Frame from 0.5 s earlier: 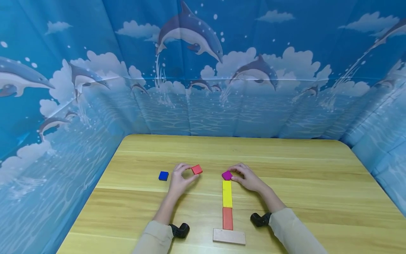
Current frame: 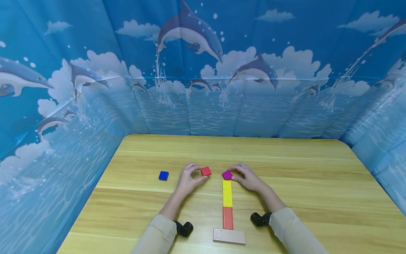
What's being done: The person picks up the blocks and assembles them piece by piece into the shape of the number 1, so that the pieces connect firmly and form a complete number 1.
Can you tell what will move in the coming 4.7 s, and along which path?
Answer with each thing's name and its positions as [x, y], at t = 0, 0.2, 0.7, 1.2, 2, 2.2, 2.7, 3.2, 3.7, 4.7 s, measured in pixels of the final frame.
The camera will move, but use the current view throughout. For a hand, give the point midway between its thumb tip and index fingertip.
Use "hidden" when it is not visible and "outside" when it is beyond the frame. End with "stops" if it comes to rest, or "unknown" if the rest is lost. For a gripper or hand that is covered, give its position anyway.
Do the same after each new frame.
red square block: [206, 171] [209, 172] [215, 175] [217, 177] stops
left hand: [211, 173] [214, 174] [221, 176] [223, 178] [225, 180] [225, 180] [225, 180] [224, 179] [216, 172] [177, 173]

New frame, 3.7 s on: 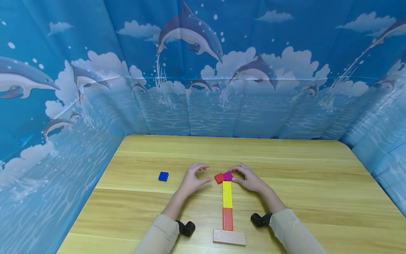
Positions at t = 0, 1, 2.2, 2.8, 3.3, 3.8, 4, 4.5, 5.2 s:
blue square block: [164, 176] [164, 176] [164, 176] [164, 176] [164, 176] [167, 174] [173, 173] [188, 175] [206, 180]
left hand: [216, 173] [177, 173] [169, 175] [169, 176] [169, 177] [173, 176] [178, 175] [193, 177] [212, 182]

